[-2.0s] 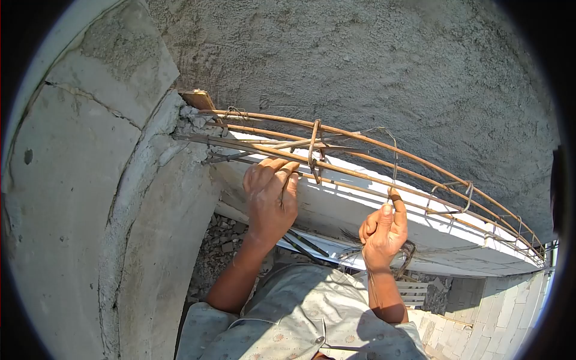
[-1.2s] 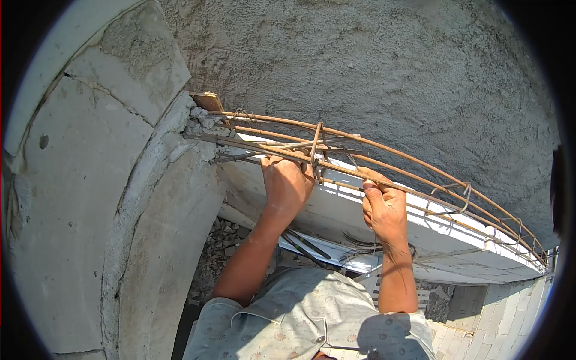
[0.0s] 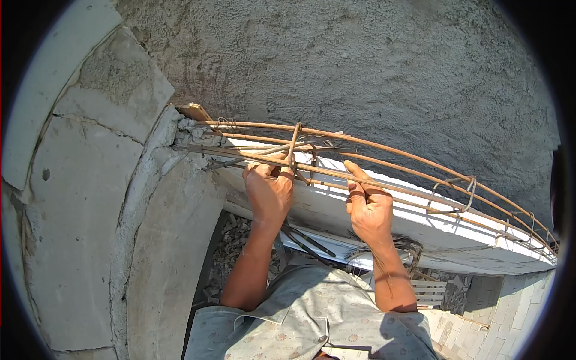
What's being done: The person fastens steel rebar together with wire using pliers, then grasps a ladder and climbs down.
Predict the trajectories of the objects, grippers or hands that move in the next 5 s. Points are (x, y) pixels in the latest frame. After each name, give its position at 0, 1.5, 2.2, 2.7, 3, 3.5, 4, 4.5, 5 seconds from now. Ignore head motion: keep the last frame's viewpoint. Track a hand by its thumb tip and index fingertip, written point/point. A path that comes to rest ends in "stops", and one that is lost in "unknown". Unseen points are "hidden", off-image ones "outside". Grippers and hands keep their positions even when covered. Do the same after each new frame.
steel pincer pliers with yellow bands: (306, 241) (306, 241) (306, 241) (306, 241) (306, 241) (299, 241) (350, 258) (367, 226) (344, 210)
thin piece of tie wire: (347, 164) (354, 171) (345, 167) (320, 184) (317, 190) (314, 222) (319, 210) (324, 215) (334, 208)
left hand: (287, 158)/(282, 161) (305, 178)/(309, 187) (311, 156)/(308, 158) (312, 156)/(311, 159) (316, 157)/(313, 164) (321, 157)/(309, 173) (303, 170)/(308, 176) (317, 208)/(315, 201) (320, 207)/(318, 199)
right hand: (351, 186)/(344, 167) (360, 181)/(349, 161) (355, 187)/(346, 177) (326, 210)/(324, 199) (320, 216)/(316, 198) (309, 260)/(309, 233) (357, 280)/(351, 263) (374, 264)/(376, 227) (358, 243)/(358, 202)

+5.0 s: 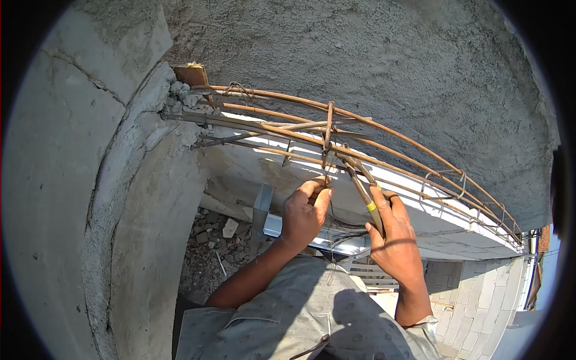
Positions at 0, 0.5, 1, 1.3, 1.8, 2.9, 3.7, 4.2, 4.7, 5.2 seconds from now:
steel pincer pliers with yellow bands: (365, 194) (356, 192) (353, 199) (351, 203) (351, 212) (356, 203) (352, 197) (356, 198) (371, 197) (379, 177)
thin piece of tie wire: (328, 193) (332, 189) (333, 184) (341, 171) (341, 171) (341, 171) hidden hidden hidden hidden
left hand: (329, 192)/(326, 184) (329, 193)/(323, 183) (350, 197)/(357, 199) (363, 180)/(366, 197) (355, 175)/(371, 189) (358, 189)/(366, 199) (342, 179)/(362, 179) (347, 172)/(369, 176) (368, 171)/(376, 175) (401, 181)/(406, 172)
right hand: (372, 226)/(376, 187) (362, 229)/(367, 186) (346, 228)/(344, 224) (345, 245)/(358, 231) (360, 253)/(340, 250) (356, 252)/(343, 244) (363, 230)/(350, 207) (376, 226)/(353, 210) (371, 244)/(400, 199) (409, 212)/(412, 190)

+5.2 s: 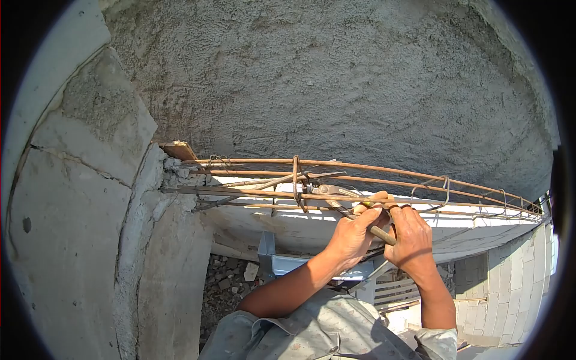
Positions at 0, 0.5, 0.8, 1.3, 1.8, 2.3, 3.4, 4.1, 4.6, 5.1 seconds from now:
steel pincer pliers with yellow bands: (356, 210) (330, 237) (343, 232) (338, 235) (349, 221) (348, 229) (341, 236) (336, 231) (330, 239) (336, 244)
left hand: (377, 208)/(384, 197) (332, 213)/(346, 223) (345, 209)/(351, 216) (338, 214)/(347, 235) (359, 208)/(367, 214) (353, 214)/(368, 215) (338, 212)/(357, 220) (341, 208)/(347, 226) (336, 210)/(337, 235) (335, 212)/(355, 229)
right hand: (394, 233)/(392, 213) (345, 277)/(326, 283) (346, 280)/(368, 244) (350, 285)/(338, 276) (380, 250)/(379, 222) (370, 266)/(366, 243) (353, 279)/(348, 262) (343, 277)/(350, 258) (349, 273)/(327, 283) (360, 279)/(332, 291)

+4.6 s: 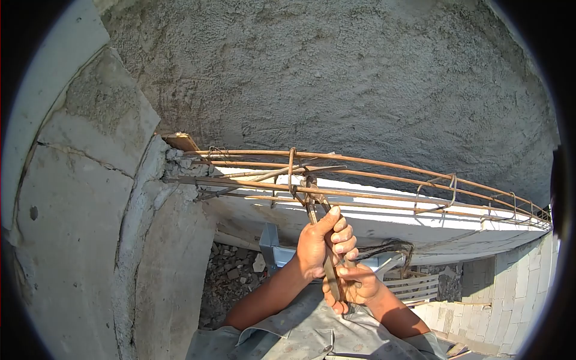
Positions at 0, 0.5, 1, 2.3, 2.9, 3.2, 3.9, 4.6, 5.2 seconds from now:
steel pincer pliers with yellow bands: (327, 234) (332, 240) (319, 249) (260, 231) (267, 237) (266, 233) hidden hidden hidden
thin piece of tie wire: hidden hidden hidden (334, 226) (327, 241) (318, 237) (381, 195) (362, 141) (362, 137)
left hand: (333, 205)/(334, 230) (332, 207)/(352, 225) (329, 240)/(336, 246) (262, 230)/(261, 225) (256, 234)/(257, 224) (256, 229)/(256, 221) (298, 205)/(291, 167) (309, 208)/(290, 170) (310, 167)/(285, 177)
right hand: (345, 270)/(322, 279) (355, 277)/(326, 287) (326, 291)/(338, 276) (349, 244)/(347, 239) (348, 250)/(346, 244) (346, 250)/(343, 243) (399, 223)/(400, 210) (389, 163)/(389, 155) (392, 159)/(390, 151)

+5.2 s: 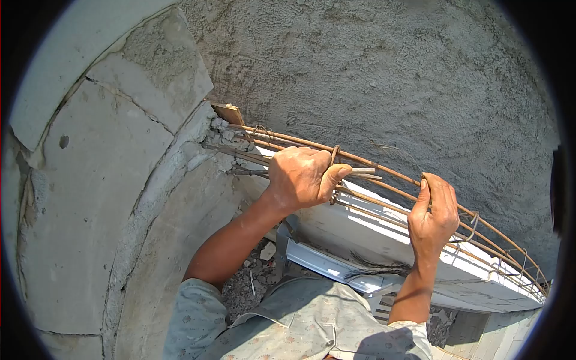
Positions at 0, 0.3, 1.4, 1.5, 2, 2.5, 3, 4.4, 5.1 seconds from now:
thin piece of tie wire: (404, 155) (402, 156) (320, 144) (317, 147) (319, 148) (388, 160) (453, 140) (348, 203) (351, 208)
left hand: (349, 169)/(323, 172) (346, 162)/(321, 172) (339, 174)/(325, 177) (340, 173)/(327, 176) (341, 174)/(324, 182) (341, 173)/(323, 182) (339, 174)/(325, 177) (341, 209)/(348, 220) (348, 216)/(344, 214)
right hand: (426, 184)/(427, 175) (427, 185)/(427, 177) (354, 194)/(375, 178) (354, 194)/(376, 180) (352, 196)/(375, 177) (420, 172)/(416, 157) (383, 166)/(384, 163) (380, 187)/(379, 186) (330, 227)/(325, 227)

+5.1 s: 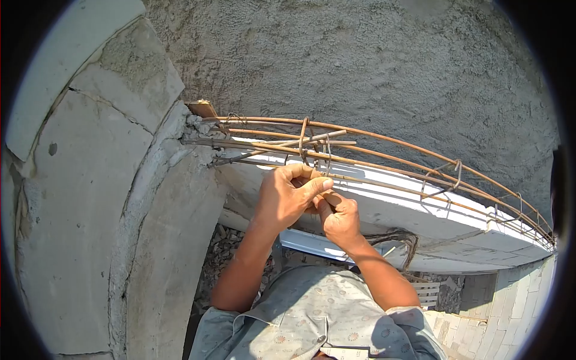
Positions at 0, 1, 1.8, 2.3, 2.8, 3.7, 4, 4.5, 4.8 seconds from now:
steel pincer pliers with yellow bands: hidden (271, 202) (264, 266) (355, 225) (356, 212) (329, 217) (343, 215) (336, 222) (335, 222)
thin piece of tie wire: (328, 166) (326, 175) (320, 184) (320, 184) (325, 172) (323, 159) (331, 162) (327, 161) (327, 159)
left hand: (328, 180)/(325, 180) (326, 194)/(319, 178) (271, 272)/(269, 260) (334, 231)/(335, 222) (327, 185)/(327, 176) (348, 213)/(364, 208) (364, 203)/(360, 206) (315, 207)/(309, 188) (339, 199)/(345, 206)
right hand: (314, 196)/(310, 198) (276, 225)/(275, 215) (265, 277)/(270, 251) (344, 275)/(335, 254) (355, 250)/(363, 212) (341, 267)/(321, 254) (331, 259)/(341, 245) (359, 258)/(326, 272) (336, 265)/(329, 254)

